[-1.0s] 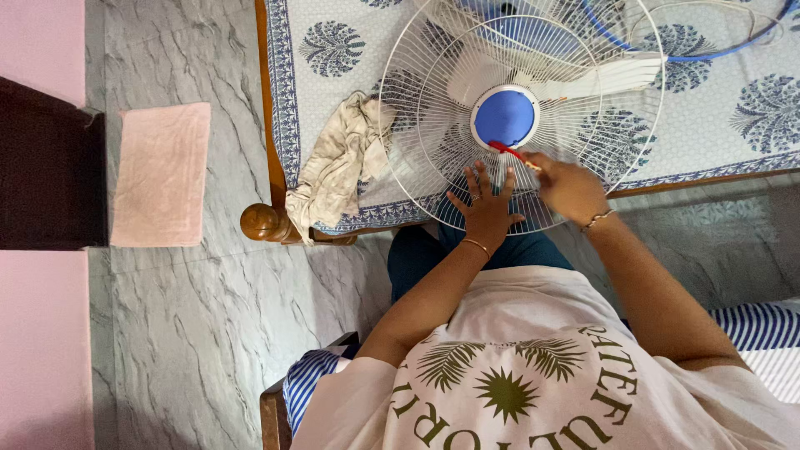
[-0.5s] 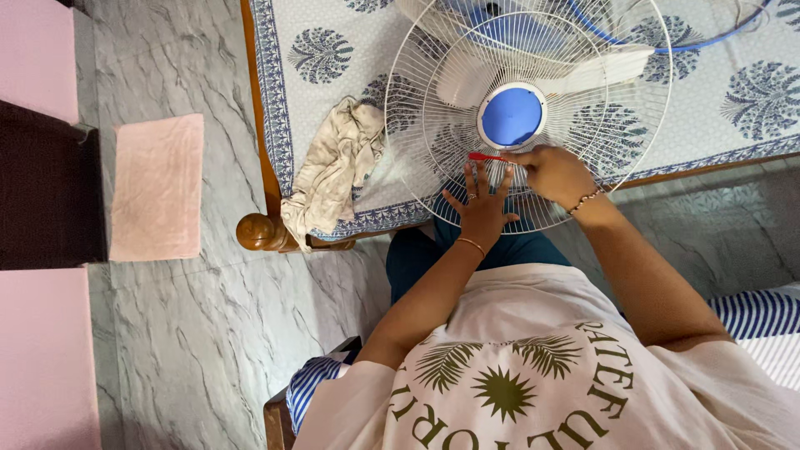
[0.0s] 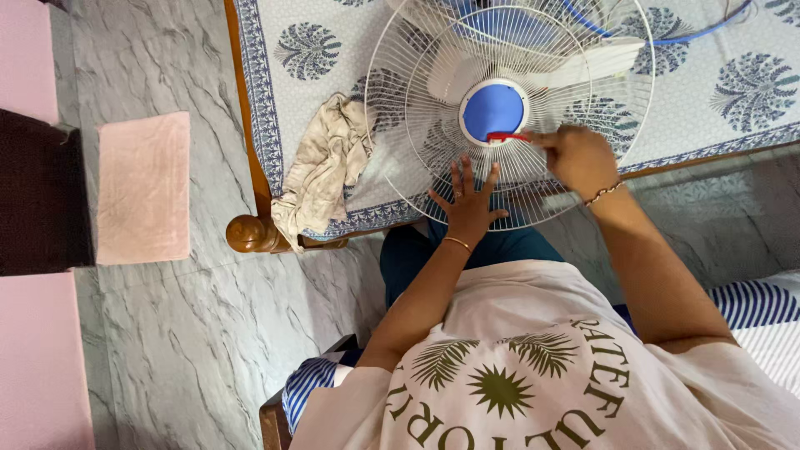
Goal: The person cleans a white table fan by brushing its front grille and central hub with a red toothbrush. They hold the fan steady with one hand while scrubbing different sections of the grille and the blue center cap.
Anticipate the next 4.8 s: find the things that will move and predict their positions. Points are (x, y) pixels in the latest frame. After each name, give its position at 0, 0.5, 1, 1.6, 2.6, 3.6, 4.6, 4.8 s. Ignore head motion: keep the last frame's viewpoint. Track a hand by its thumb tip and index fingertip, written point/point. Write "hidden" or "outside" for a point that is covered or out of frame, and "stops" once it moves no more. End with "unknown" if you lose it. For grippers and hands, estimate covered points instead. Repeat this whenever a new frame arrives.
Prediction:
white wire fan grille with blue cap: (496, 110) (468, 111) (459, 117) (485, 102) (485, 104) (485, 110) (491, 107) (495, 105)
red toothbrush: (512, 136) (488, 139) (479, 146) (474, 131) (478, 130) (511, 131) (516, 118) (502, 142)
left hand: (507, 219)/(497, 166) (450, 202)/(440, 154) (425, 206)/(418, 197) (373, 150)/(372, 132) (378, 153)/(361, 131) (380, 153)/(364, 126) (393, 157)/(384, 124) (399, 156)/(391, 125)
right hand: (546, 150)/(528, 135) (519, 155)/(499, 137) (508, 165)/(492, 144) (487, 151)/(478, 131) (495, 153)/(479, 129) (555, 140)/(517, 128) (527, 168)/(524, 124) (527, 179)/(510, 143)

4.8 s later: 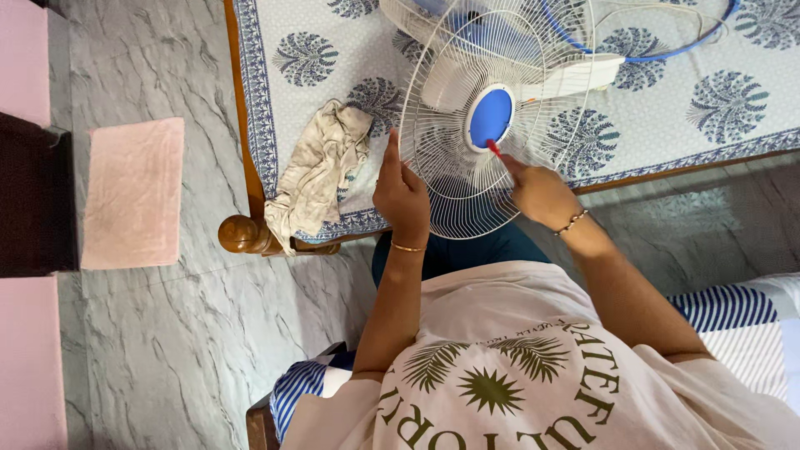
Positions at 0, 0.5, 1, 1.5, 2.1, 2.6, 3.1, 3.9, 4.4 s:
white wire fan grille with blue cap: (492, 115) (491, 110) (502, 110) (506, 111) (514, 109) (516, 106) stops
red toothbrush: (496, 151) (518, 125) (533, 119) (510, 132) (499, 138) (485, 162) (526, 111) (504, 126) (522, 105)
left hand: (398, 162)/(392, 131) (410, 179)/(422, 147) (433, 183)/(449, 153) (435, 186)/(436, 153) (451, 181)/(450, 148) (443, 182)/(443, 149) (437, 181)/(437, 147) (436, 195)/(436, 148) (435, 193)/(437, 146)
right hand: (520, 187)/(504, 152) (528, 158)/(525, 130) (542, 159)/(540, 121) (521, 172)/(520, 136) (498, 174)/(504, 139) (492, 188)/(483, 179) (540, 161)/(530, 118) (523, 166)/(512, 129) (532, 160)/(528, 116)

